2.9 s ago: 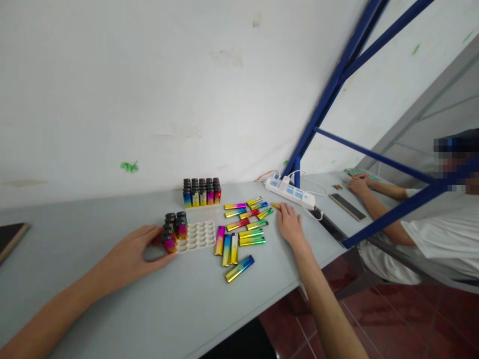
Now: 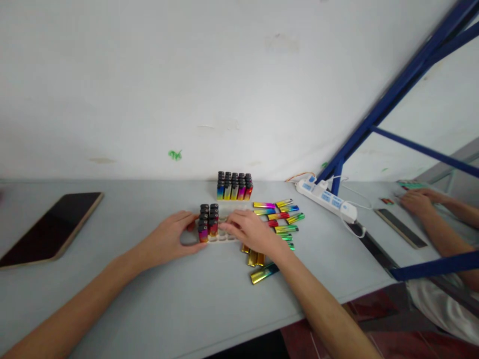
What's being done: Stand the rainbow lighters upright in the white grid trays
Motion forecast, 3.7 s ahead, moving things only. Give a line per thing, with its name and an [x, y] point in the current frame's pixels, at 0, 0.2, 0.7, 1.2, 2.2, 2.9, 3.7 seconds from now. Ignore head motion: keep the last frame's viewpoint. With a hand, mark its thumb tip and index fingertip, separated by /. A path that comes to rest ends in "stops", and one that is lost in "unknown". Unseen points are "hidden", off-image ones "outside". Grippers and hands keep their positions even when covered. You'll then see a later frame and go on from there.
blue and gold lighter: [264, 211] [264, 211] [261, 212] [247, 210] [241, 210] [215, 232] [214, 231]
right hand: [220, 226]/[229, 230] [256, 199]/[254, 203] [261, 213]/[261, 209] [242, 200]/[245, 210] [232, 208]/[236, 220] [213, 235]/[221, 234] [208, 240]/[219, 232]

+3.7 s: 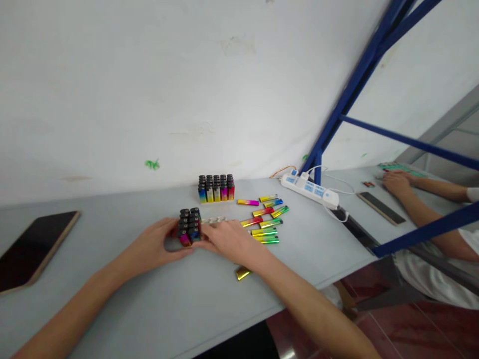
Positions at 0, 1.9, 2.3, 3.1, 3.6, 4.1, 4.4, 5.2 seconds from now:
green and gold lighter: [271, 223] [225, 210] [228, 217] [208, 220] [200, 214] stops
magenta and gold lighter: [248, 202] [248, 202] [248, 202] [248, 202] [242, 203] [246, 202] [239, 202] [234, 211]
white grid tray: [204, 230] hidden [203, 241] [203, 242] [203, 235] stops
right hand: [191, 245]/[203, 236] [214, 208]/[223, 222] [216, 215]/[227, 225] [204, 226]/[209, 226] [236, 207]/[234, 204] [246, 200]/[245, 200] [237, 196]/[238, 197] [225, 209]/[234, 221]

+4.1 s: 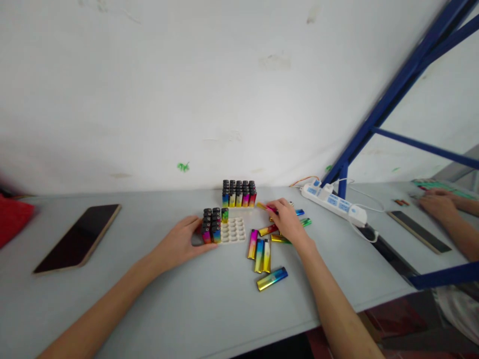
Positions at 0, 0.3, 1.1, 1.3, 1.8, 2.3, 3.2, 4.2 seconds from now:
magenta and gold lighter: [266, 208] [262, 208] [256, 217] [256, 217] [240, 225] [229, 221] [224, 221] [224, 221]
red and gold lighter: [282, 219] [282, 219] [282, 219] [282, 219] [282, 219] [282, 219] [279, 216] [251, 210]
right hand: [267, 206]/[265, 206] [260, 202]/[259, 203] [248, 214]/[256, 227] [248, 213]/[253, 226] [234, 222]/[241, 232] [226, 225]/[229, 225] [279, 218]/[278, 215] [243, 206]/[251, 221]

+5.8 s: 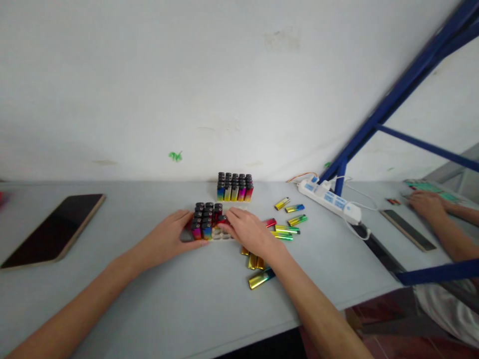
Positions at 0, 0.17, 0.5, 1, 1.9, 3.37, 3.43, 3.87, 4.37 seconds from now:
green and gold lighter: [283, 236] [283, 236] [283, 236] [283, 236] [274, 233] [247, 205] [245, 204] [227, 218] [219, 225]
right hand: [218, 226]/[225, 225] [216, 227]/[225, 224] [257, 194]/[257, 196] [290, 190]/[293, 188] [283, 241]/[279, 233] [244, 190]/[244, 211] [244, 188]/[241, 210] [226, 217]/[229, 218] [216, 227]/[221, 228]

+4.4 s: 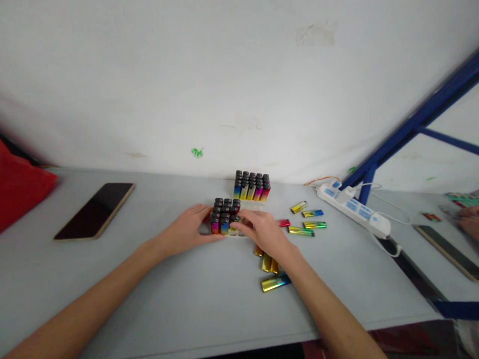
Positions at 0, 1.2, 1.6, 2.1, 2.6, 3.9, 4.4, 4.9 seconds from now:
silver and gold lighter: [275, 266] [275, 266] [274, 253] [276, 231] [276, 194] [239, 224] [236, 221] [233, 228]
right hand: [233, 223]/[237, 225] [289, 212]/[288, 212] [278, 241]/[277, 230] [277, 231]/[273, 224] [267, 188]/[270, 206] [232, 230]/[238, 227] [226, 232]/[239, 229] [321, 198]/[322, 198]

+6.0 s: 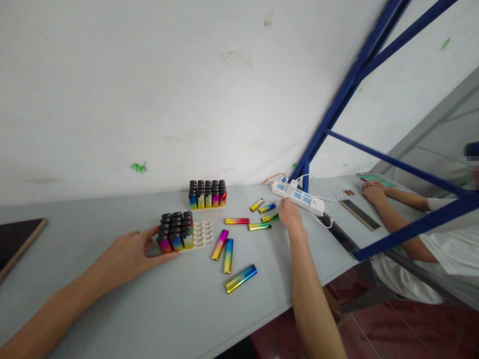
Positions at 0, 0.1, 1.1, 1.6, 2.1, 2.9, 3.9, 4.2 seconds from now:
green and gold lighter: [271, 217] [270, 217] [280, 209] [234, 208] [223, 217] [211, 217] [197, 227] [197, 227]
white grid tray: [188, 238] [187, 238] [191, 237] [185, 243] [186, 249] [186, 249] stops
left hand: [177, 249]/[162, 242] [177, 249]/[163, 241] [179, 251]/[167, 235] [175, 258]/[156, 250] [172, 263]/[159, 251] [173, 264]/[161, 250] [171, 260]/[158, 251] [170, 260]/[155, 253]
right hand: [283, 202]/[280, 203] [283, 203]/[280, 203] [276, 208]/[278, 205] [225, 201]/[232, 217] [212, 213]/[220, 225] [205, 219]/[206, 226] [257, 197]/[258, 197] [270, 202]/[276, 200]

